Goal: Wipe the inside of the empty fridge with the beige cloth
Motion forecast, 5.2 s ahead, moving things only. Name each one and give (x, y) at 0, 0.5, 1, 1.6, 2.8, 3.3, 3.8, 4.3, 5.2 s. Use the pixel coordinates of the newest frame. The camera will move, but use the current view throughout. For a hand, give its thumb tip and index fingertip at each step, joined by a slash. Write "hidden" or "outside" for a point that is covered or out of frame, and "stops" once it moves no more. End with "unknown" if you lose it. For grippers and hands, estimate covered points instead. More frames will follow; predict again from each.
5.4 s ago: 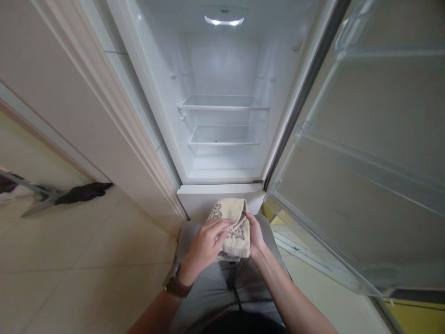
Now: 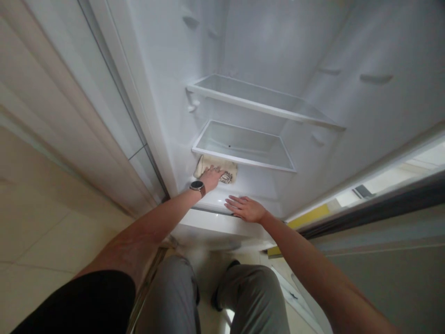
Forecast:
beige patterned cloth: (216, 170) (226, 174) (235, 179) (219, 176) (239, 181) (236, 174) (232, 173) (232, 173) (235, 222)
right hand: (234, 214)/(225, 206) (236, 214)/(229, 211) (237, 213)/(226, 206) (236, 213)/(225, 207) (235, 213)/(226, 207) (236, 213)/(226, 206) (234, 213)/(225, 206) (235, 213)/(225, 207) (220, 282)/(216, 266)

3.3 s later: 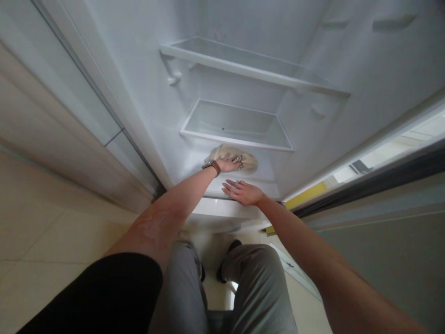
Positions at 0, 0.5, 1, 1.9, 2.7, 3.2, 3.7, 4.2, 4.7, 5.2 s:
beige patterned cloth: (232, 158) (227, 157) (228, 157) (232, 204) (244, 285) (290, 127) (224, 131) (214, 113) (212, 113) (209, 113)
left hand: (238, 169)/(241, 164) (235, 165)/(237, 161) (237, 167)/(237, 161) (228, 196)/(230, 203) (234, 230)/(237, 241) (210, 193)/(213, 174) (212, 194)/(219, 171) stops
right hand: (233, 196)/(223, 191) (232, 196)/(222, 191) (232, 197)/(222, 192) (222, 260)/(217, 247) (263, 287)/(247, 266) (276, 159)/(279, 144) (220, 134)/(211, 125) (206, 115)/(205, 109) unknown

